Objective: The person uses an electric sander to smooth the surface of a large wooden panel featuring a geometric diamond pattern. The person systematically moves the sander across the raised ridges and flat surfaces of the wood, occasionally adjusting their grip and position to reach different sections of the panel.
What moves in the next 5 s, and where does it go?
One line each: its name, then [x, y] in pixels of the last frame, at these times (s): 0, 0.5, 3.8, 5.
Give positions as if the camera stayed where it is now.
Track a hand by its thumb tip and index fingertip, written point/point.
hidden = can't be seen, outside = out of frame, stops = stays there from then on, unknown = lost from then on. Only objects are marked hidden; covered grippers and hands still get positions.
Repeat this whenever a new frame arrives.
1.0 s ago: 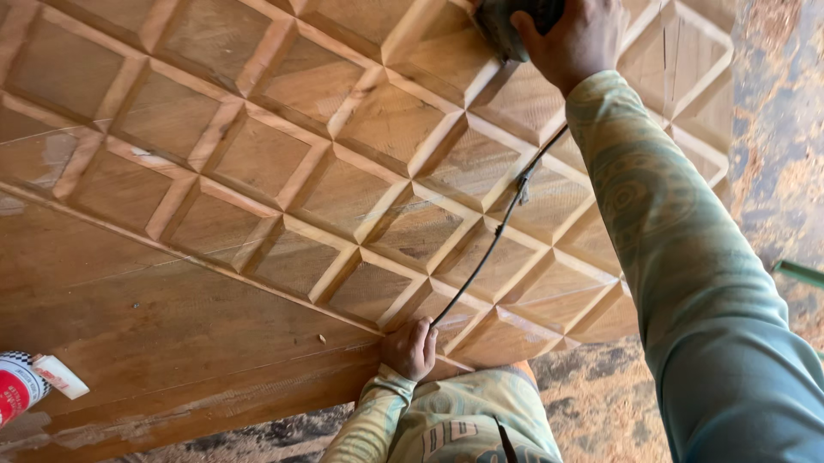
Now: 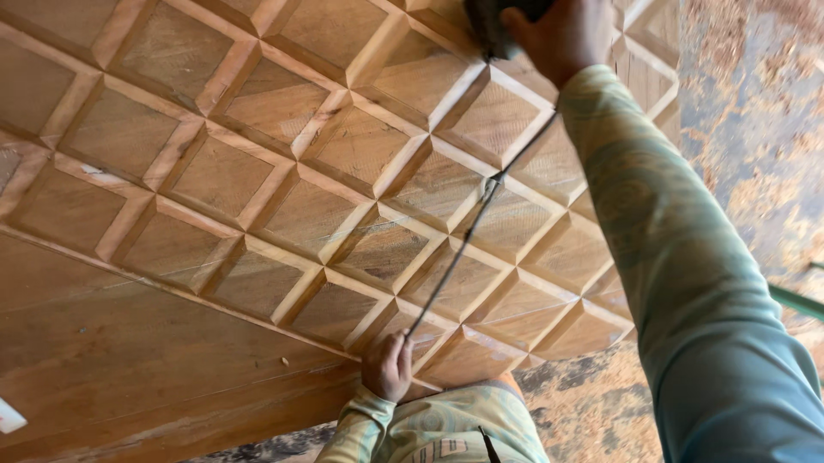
dark electric palm sander: [500, 21] outside outside [539, 37]
black sander power cord: [469, 235] [629, 209] [629, 133] [579, 179]
left hand: [411, 341]/[411, 335] [518, 302]/[516, 294] [544, 250]/[543, 245] [522, 276]/[523, 273]
right hand: [517, 19]/outside outside outside outside

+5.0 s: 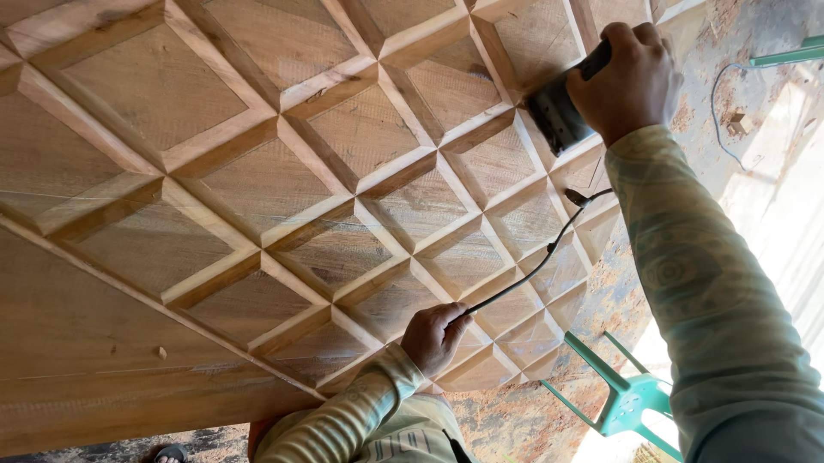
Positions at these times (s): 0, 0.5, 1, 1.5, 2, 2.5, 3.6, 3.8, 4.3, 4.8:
dark electric palm sander: [566, 105] [553, 106] [567, 105] [590, 85] [560, 109] [595, 86] [475, 157] [488, 151] stops
black sander power cord: [551, 248] [553, 252] [554, 248] [558, 244] [558, 251] [558, 242] [505, 285] [501, 284] [505, 280] [509, 283]
left hand: [470, 319]/[468, 314] [464, 317]/[464, 307] [465, 318]/[466, 310] [462, 315]/[465, 307] [468, 318]/[470, 311] [469, 316]/[470, 309] [434, 339]/[437, 331] [428, 335]/[432, 324] [434, 332]/[439, 321] [437, 333]/[440, 321]
right hand: [588, 72]/[606, 45] [573, 68]/[586, 44] [587, 69]/[605, 44] [613, 49]/[629, 22] [583, 66]/[597, 47] [621, 50]/[637, 17] [485, 124]/[503, 100] [489, 120]/[510, 82] [492, 121]/[514, 86] [489, 116]/[515, 79]

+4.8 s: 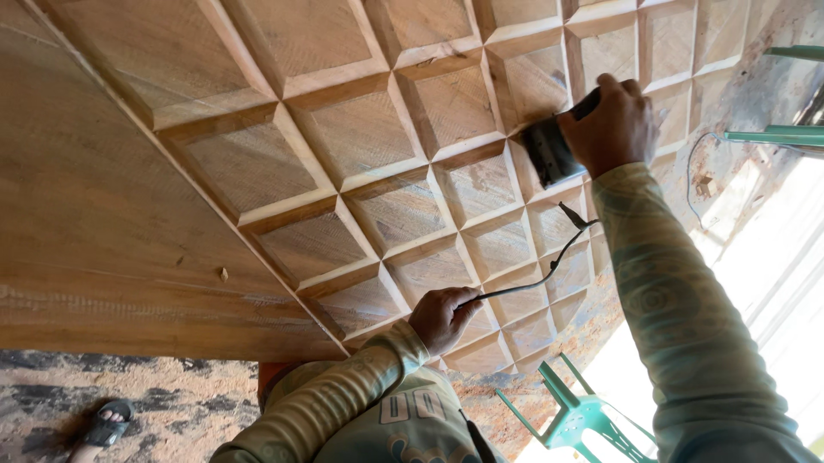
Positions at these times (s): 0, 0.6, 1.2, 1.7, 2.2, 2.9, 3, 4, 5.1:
dark electric palm sander: [555, 147] [538, 151] [583, 138] [563, 144] [593, 133] [496, 164] [478, 178] [497, 193] [490, 156]
black sander power cord: [554, 265] [558, 264] [560, 262] [563, 262] [571, 258] [531, 287] [520, 293] [512, 297] [496, 262]
left hand: [480, 301]/[480, 292] [481, 302]/[482, 295] [483, 306]/[481, 296] [483, 305]/[483, 297] [487, 306]/[485, 299] [468, 310]/[468, 305] [461, 311]/[462, 304] [464, 342]/[468, 332] [451, 315]/[457, 309]
right hand: [564, 116]/[596, 88] [556, 120]/[582, 97] [589, 106]/[618, 77] [574, 108]/[598, 88] [603, 99]/[628, 71] [502, 129]/[527, 104] [482, 148]/[506, 115] [503, 203]/[541, 156] [489, 163]/[523, 118]

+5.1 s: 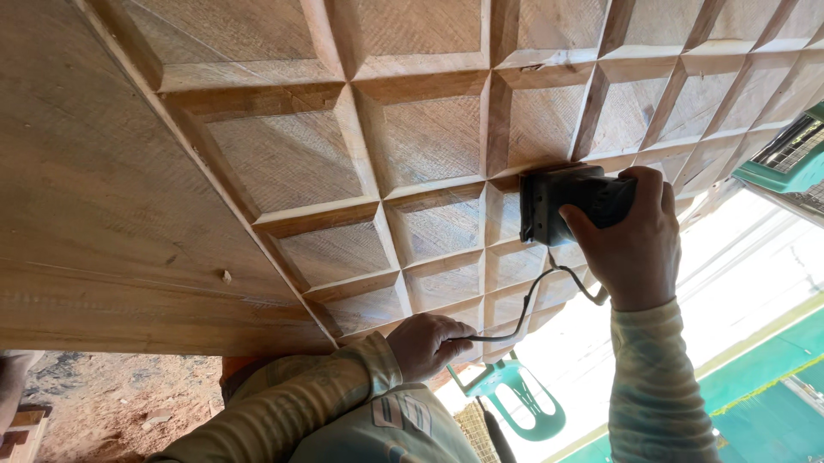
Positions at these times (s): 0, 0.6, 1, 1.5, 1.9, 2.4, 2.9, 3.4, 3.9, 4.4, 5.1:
dark electric palm sander: [569, 203] [549, 207] [544, 209] [535, 211] [578, 202] [556, 206] [554, 207] [578, 198] [530, 212] [553, 211] [552, 206]
black sander power cord: [527, 301] [528, 305] [529, 311] [529, 311] [532, 313] [533, 312] [539, 311] [546, 313] [536, 309] stops
right hand: [564, 210]/[624, 177] [553, 215]/[606, 177] [547, 215]/[601, 179] [539, 220]/[591, 181] [580, 201]/[635, 165] [555, 208]/[612, 174] [555, 205]/[609, 171] [584, 194]/[639, 162] [538, 212]/[589, 185] [553, 205]/[609, 173] [554, 203]/[610, 175]

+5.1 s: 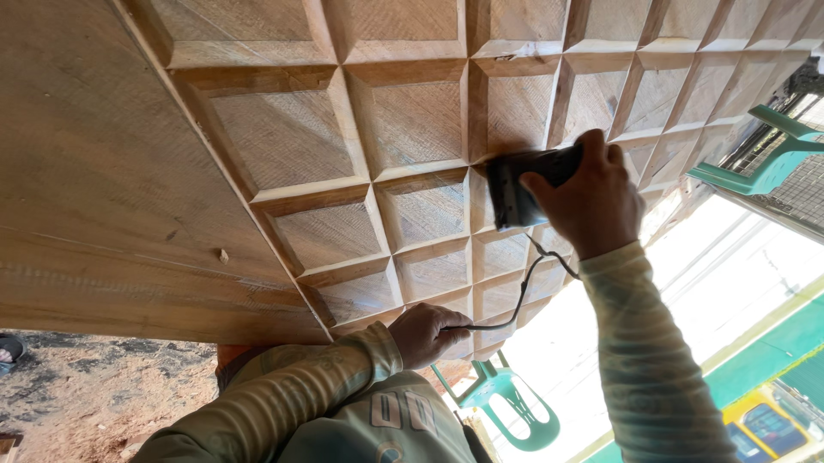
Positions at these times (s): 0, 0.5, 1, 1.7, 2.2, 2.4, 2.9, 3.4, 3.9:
dark electric palm sander: [529, 184] [528, 184] [544, 182] [498, 191] [414, 217] [433, 211] [433, 209] [431, 208] [440, 203]
black sander power cord: [524, 287] [525, 287] [528, 289] [523, 306] [477, 338] [461, 314] [433, 324] stops
left hand: [467, 334]/[471, 326] [468, 336]/[471, 326] [467, 339]/[470, 332] [469, 340]/[473, 331] [450, 357]/[452, 343] [423, 360]/[428, 345] [405, 359]/[412, 346] [403, 359]/[412, 348] [396, 358]/[404, 348]
right hand: [531, 181]/[580, 152] [529, 179]/[576, 148] [548, 176]/[596, 144] [499, 187]/[546, 153] [413, 219]/[457, 179] [433, 204]/[481, 169] [433, 205]/[480, 173] [432, 202]/[475, 168] [441, 194]/[483, 157]

